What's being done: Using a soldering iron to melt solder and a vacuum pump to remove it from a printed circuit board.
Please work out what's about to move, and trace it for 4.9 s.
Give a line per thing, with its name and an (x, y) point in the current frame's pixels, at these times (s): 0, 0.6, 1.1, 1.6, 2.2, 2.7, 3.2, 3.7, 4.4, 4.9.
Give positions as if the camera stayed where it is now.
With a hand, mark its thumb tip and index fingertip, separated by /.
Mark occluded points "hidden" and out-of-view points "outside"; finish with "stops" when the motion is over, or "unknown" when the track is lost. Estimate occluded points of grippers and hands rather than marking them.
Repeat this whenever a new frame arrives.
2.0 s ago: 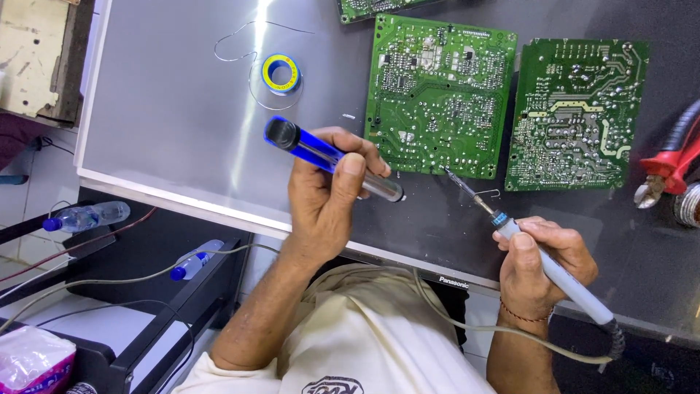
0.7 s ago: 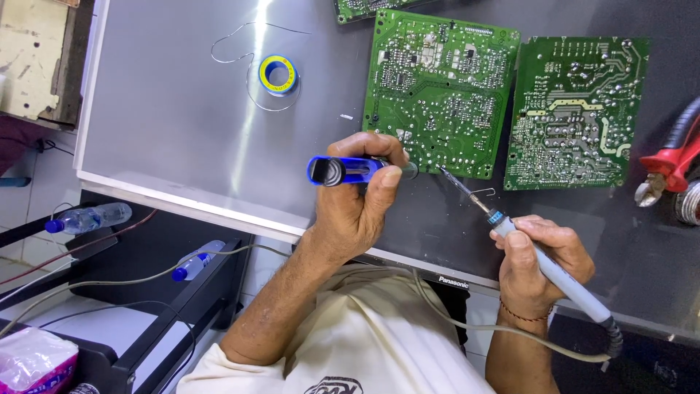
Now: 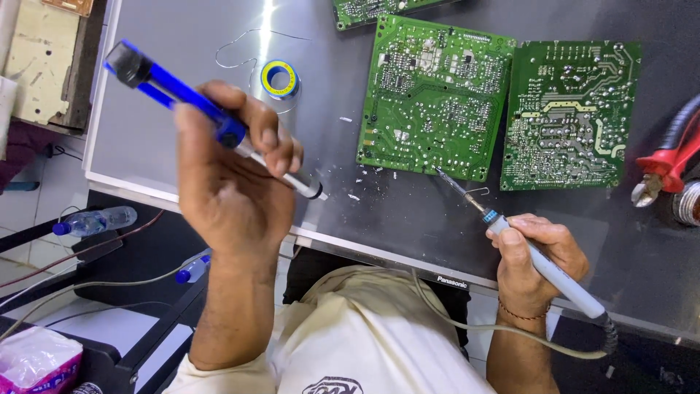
blue and silver desoldering pump: (224, 128) (251, 102) (278, 61) (368, 78) (401, 114) (407, 119) (398, 118) (406, 123) (330, 111) (328, 143)
left hand: (186, 115)/(239, 104) (193, 59)/(273, 116) (249, 21)/(291, 19) (402, 88)/(392, 53) (429, 129)/(420, 93) (435, 134)/(426, 98) (425, 130)/(417, 95) (433, 136)/(422, 100) (348, 113)/(350, 90) (355, 154)/(349, 126)
right hand: (508, 227)/(517, 230) (509, 227)/(517, 227) (509, 229)/(517, 229) (508, 228)/(516, 228) (515, 229)/(520, 226) (515, 229)/(522, 228) stops

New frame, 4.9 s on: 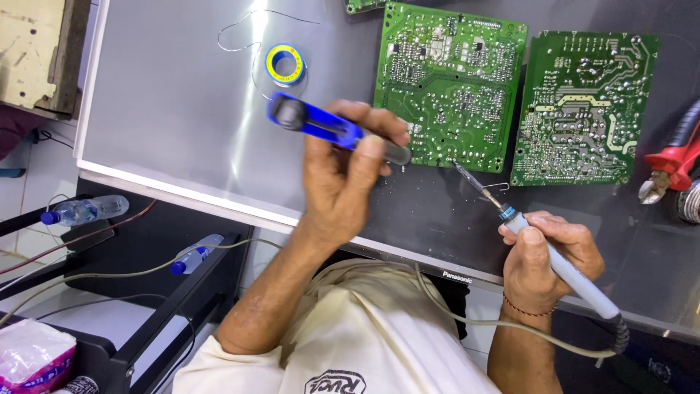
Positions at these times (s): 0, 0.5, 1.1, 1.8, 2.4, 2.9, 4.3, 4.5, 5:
blue and silver desoldering pump: (342, 132) (362, 139) (365, 141) (367, 141) (369, 140) (366, 139) stops
left hand: (371, 144)/(364, 114) (392, 151)/(386, 120) (394, 154)/(387, 121) (397, 155)/(390, 120) (399, 153)/(391, 117) (397, 153)/(387, 119) stops

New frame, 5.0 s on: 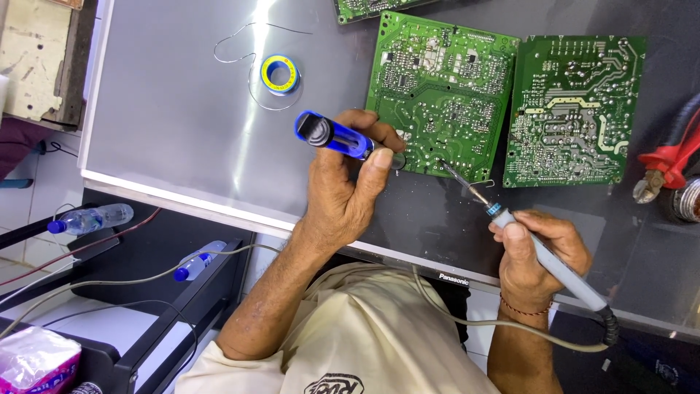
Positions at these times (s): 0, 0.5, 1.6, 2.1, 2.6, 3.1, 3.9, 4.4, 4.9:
blue and silver desoldering pump: (352, 143) (353, 143) (371, 59) (369, 34) (410, 36) (440, 68) (435, 83) (440, 93) (286, 91)
left hand: (382, 156)/(373, 123) (382, 155)/(375, 122) (383, 55)/(405, 33) outside/(389, 55) outside/(435, 42) (471, 73)/(459, 39) (462, 96)/(455, 65) (467, 104)/(460, 75) (293, 82)/(296, 64)

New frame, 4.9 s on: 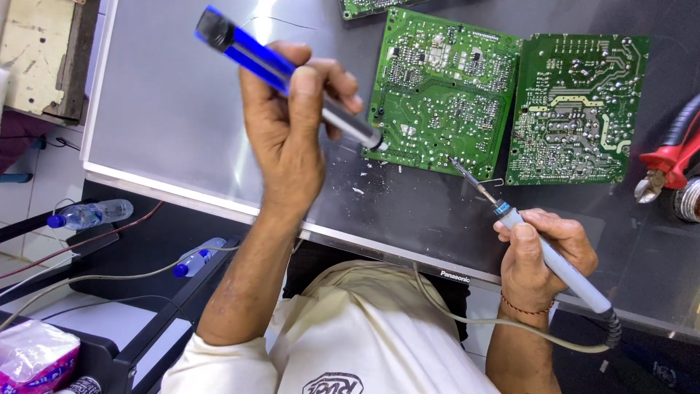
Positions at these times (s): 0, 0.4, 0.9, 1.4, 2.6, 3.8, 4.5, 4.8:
blue and silver desoldering pump: (293, 83) (331, 106) (346, 119) (356, 125) (379, 120) (403, 93) (404, 90) (405, 85)
soldering iron with grey-blue handle: (533, 241) (529, 238) (517, 240) (513, 238) (512, 236) (511, 241) (515, 235) (524, 219)
left hand: (301, 74)/(303, 57) (359, 114)/(352, 89) (373, 128)/(362, 101) (387, 139)/(368, 105) (407, 140)/(389, 101) (428, 104)/(422, 88) (428, 100)/(423, 77) (428, 101)/(427, 68)
right hand: (525, 225)/(530, 221) (518, 223)/(526, 218) (506, 223)/(513, 219) (496, 219)/(505, 219) (496, 217)/(504, 214) (501, 223)/(510, 219) (507, 216)/(509, 212) (520, 203)/(511, 208)

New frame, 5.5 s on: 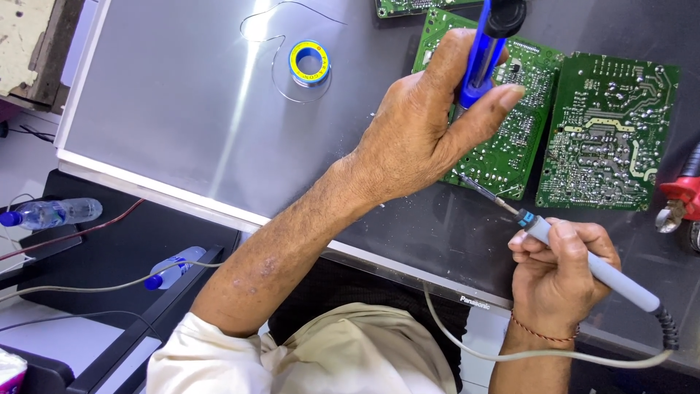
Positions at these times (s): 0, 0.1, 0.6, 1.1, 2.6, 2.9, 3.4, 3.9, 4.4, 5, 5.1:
soldering iron with grey-blue handle: (564, 245) (565, 246) (560, 250) (557, 253) (528, 282) (527, 281) (535, 276) (539, 275) (534, 276) stops
left hand: (508, 100)/(500, 65) (510, 97)/(501, 66) (511, 95)/(499, 61) (509, 94)/(491, 59) (510, 97)/(495, 54) (509, 99)/(495, 56) (512, 95)/(498, 56) (512, 91)/(493, 52) (506, 89)/(488, 49) stops
right hand: (558, 227)/(553, 235) (559, 229)/(554, 232) (554, 233)/(549, 233) (552, 235)/(548, 234) (512, 262)/(526, 257) (508, 265)/(524, 258) (518, 256)/(529, 252) (525, 252)/(532, 252) (518, 253)/(528, 255) stops

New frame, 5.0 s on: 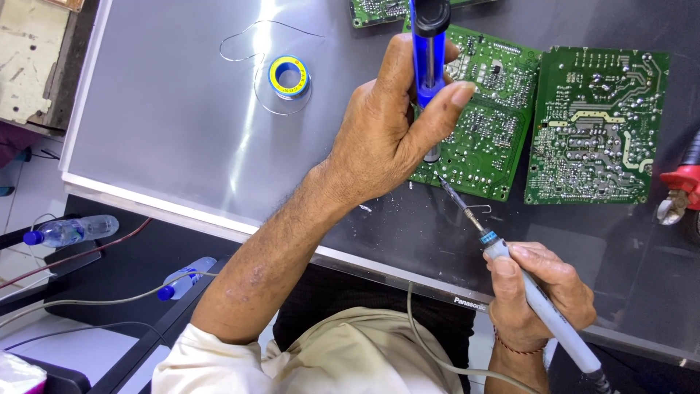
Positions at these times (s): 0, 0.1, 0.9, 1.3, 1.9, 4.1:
blue and silver desoldering pump: (430, 85) (431, 86) (430, 86) (431, 87) (431, 86) outside
soldering iron with grey-blue handle: (520, 277) (519, 276) (521, 276) (523, 275) (525, 273) (540, 272)
left hand: (462, 96)/(445, 58) (462, 94)/(445, 58) (461, 97)/(446, 58) (463, 97)/(445, 59) (462, 95)/(447, 57) outside
right hand: (502, 254)/(515, 255) (502, 253)/(514, 255) (504, 254)/(516, 254) (506, 253)/(516, 252) (507, 251)/(519, 252) (532, 255)/(533, 251)

